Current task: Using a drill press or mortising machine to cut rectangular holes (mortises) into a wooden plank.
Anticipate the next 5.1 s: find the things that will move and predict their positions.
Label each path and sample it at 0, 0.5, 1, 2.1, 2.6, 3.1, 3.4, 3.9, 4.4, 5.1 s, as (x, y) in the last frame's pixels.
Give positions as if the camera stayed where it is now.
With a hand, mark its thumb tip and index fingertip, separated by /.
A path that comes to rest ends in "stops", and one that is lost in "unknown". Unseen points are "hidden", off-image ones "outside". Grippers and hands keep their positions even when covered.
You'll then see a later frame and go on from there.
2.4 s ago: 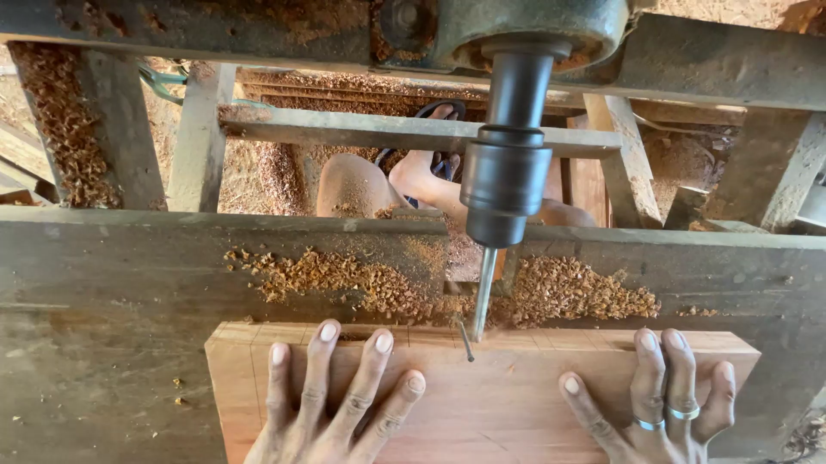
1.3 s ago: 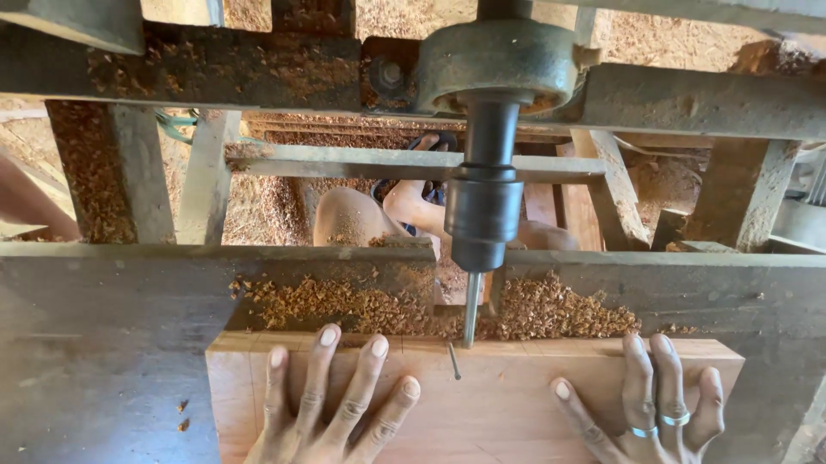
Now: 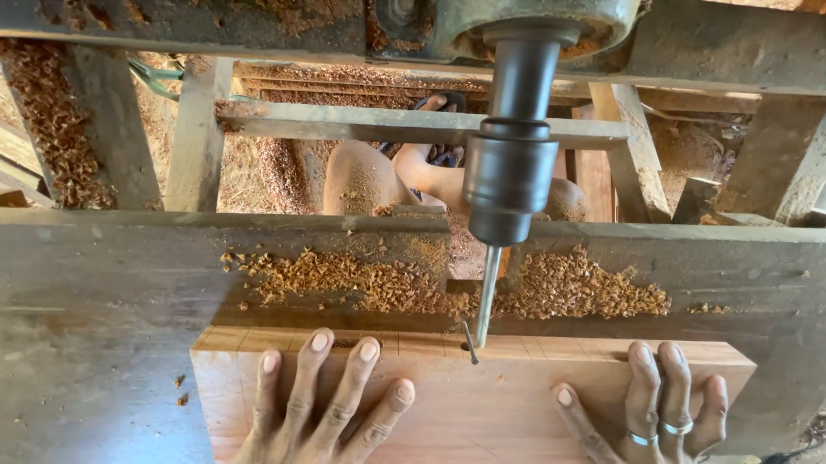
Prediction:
reddish wooden plank with mortise slots: (467, 420) (461, 416) (462, 414) (316, 344) (361, 340) (504, 461) (468, 445) (465, 407) (464, 403) (462, 401)
left hand: (394, 435)/(402, 378) (388, 434)/(402, 375) (389, 431)/(405, 371) (349, 362)/(353, 313) (404, 374)/(404, 324) (340, 408)/(294, 318) (350, 417)/(318, 346) (336, 382)/(303, 323) (330, 378)/(300, 319) (330, 373)/(300, 316)
right hand: (575, 402)/(562, 373) (568, 379)/(565, 379) (574, 399)/(565, 373) unknown

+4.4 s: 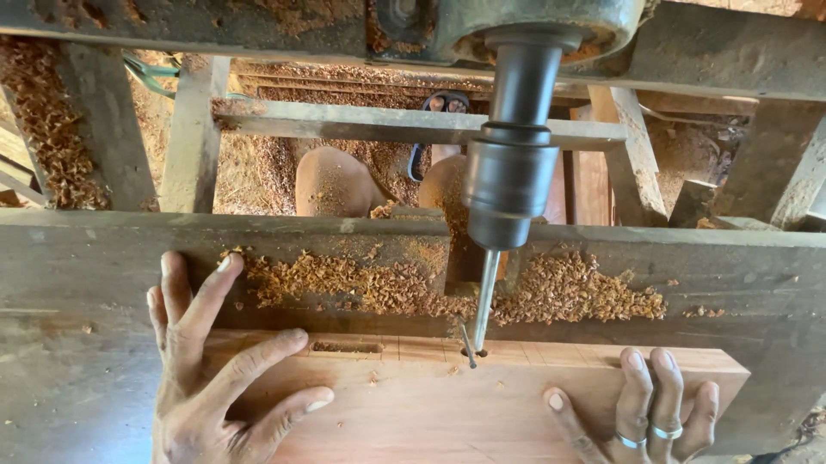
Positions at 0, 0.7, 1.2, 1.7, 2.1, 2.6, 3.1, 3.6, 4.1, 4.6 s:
right hand: (562, 395)/(554, 382) (559, 408)/(557, 377) (566, 410)/(557, 375) (570, 397)/(560, 375) (567, 409)/(558, 374) (563, 414)/(560, 373) (567, 405)/(561, 374) (574, 401)/(560, 372) (568, 407)/(560, 371) (568, 409)/(561, 370)

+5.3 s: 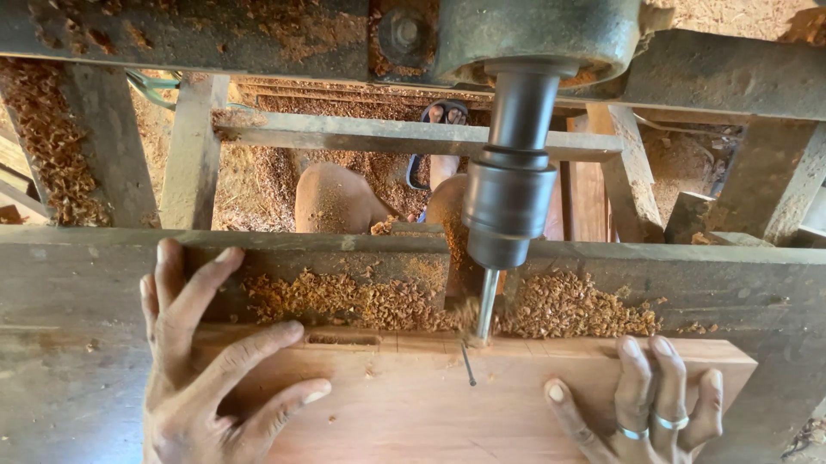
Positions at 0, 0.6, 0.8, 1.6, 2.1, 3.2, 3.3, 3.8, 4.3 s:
reddish wooden plank with mortise slots: (462, 420) (461, 440) (463, 447) (459, 434) (458, 432) (453, 439) (451, 436) (449, 428) (455, 455)
left hand: (327, 395)/(293, 336) (327, 415)/(294, 358) (332, 419)/(301, 360) (328, 409)/(296, 347) (329, 404)/(295, 340) (325, 397)/(297, 344) (321, 405)/(291, 350) (319, 398)/(289, 343) outside/(347, 398)
right hand: (564, 408)/(554, 373) (552, 408)/(551, 389) (551, 422)/(550, 402) (559, 414)/(556, 389) (561, 414)/(560, 389) (543, 456)/(550, 388) (543, 449)/(545, 393) (555, 404)/(549, 387) outside/(532, 408)

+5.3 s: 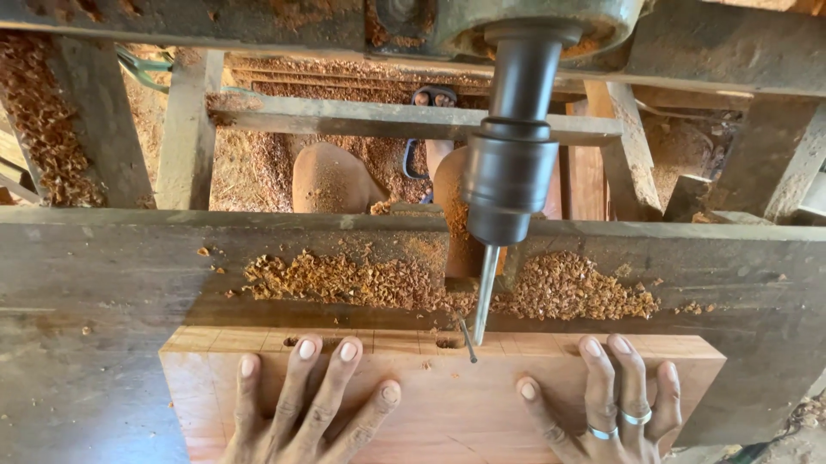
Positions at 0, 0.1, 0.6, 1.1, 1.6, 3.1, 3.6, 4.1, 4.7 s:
reddish wooden plank with mortise slots: (441, 415) (442, 418) (442, 416) (442, 417) (438, 415) (489, 385) (526, 357) (430, 420) (439, 440)
left hand: (372, 426)/(390, 375) (373, 430)/(389, 376) (372, 426)/(390, 378) (391, 457)/(396, 379) (385, 444)/(399, 377) unknown
right hand: (538, 389)/(529, 372) (538, 390)/(529, 373) (534, 396)/(531, 375) (537, 383)/(535, 377) (534, 395)/(533, 377) (510, 407)/(549, 334) (489, 421)/(526, 329) outside/(558, 395) outside/(530, 403)

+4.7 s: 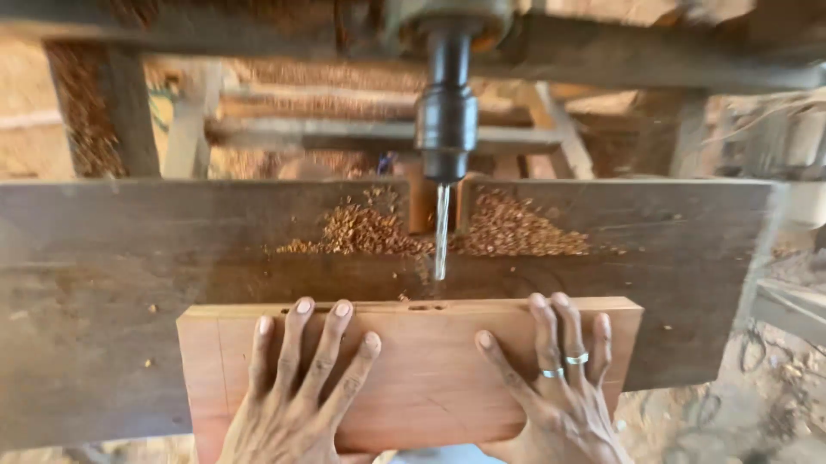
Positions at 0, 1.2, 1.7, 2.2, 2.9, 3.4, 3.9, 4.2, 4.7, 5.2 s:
reddish wooden plank with mortise slots: (410, 380) (411, 384) (410, 381) (410, 379) (410, 377) (407, 363) (414, 382) (413, 383) (409, 381) (407, 376)
left hand: (386, 440)/(367, 334) (362, 404)/(373, 344) (361, 396)/(375, 341) (364, 399)/(374, 340) (362, 395)/(373, 335) (356, 386)/(370, 325) (364, 399)/(374, 344) stops
right hand: (471, 438)/(481, 339) (506, 365)/(490, 335) (504, 365)/(488, 334) (497, 371)/(486, 330) (502, 363)/(485, 331) (481, 374)/(481, 320) (491, 368)/(489, 339) (493, 365)/(489, 341) (493, 364)/(488, 340) (492, 356)/(486, 331)

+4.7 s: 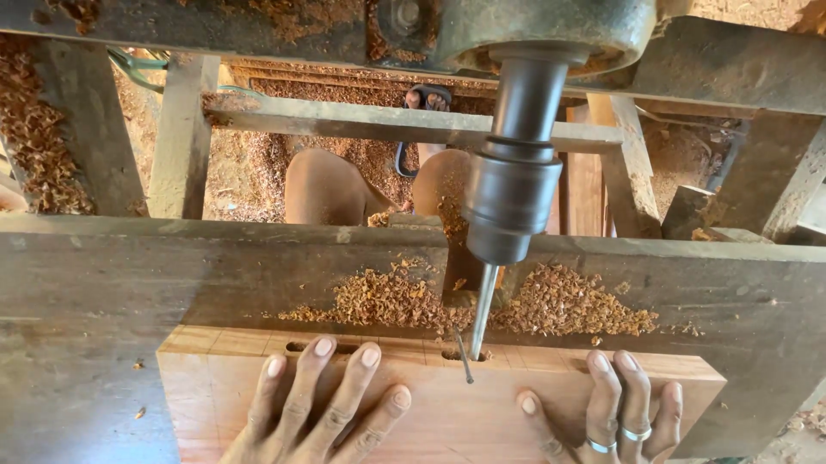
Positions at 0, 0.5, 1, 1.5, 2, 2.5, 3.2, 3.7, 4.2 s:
reddish wooden plank with mortise slots: (434, 424) (433, 421) (436, 414) (443, 439) (440, 425) (438, 424) (437, 419) (442, 390) (460, 453)
left hand: (384, 443)/(397, 379) (388, 444)/(398, 374) (381, 447)/(398, 371) (381, 449)/(407, 394) (380, 433)/(406, 380) (388, 449)/(404, 382) (382, 427)/(405, 376) (382, 448)/(406, 371) (260, 387)/(81, 329)
right hand: (526, 397)/(531, 388) (527, 392)/(531, 381) (519, 438)/(529, 375) (530, 448)/(529, 394) (531, 399)/(527, 383) (520, 422)/(524, 382) (527, 396)/(526, 383) (484, 463)/(526, 373) (598, 436)/(756, 385)

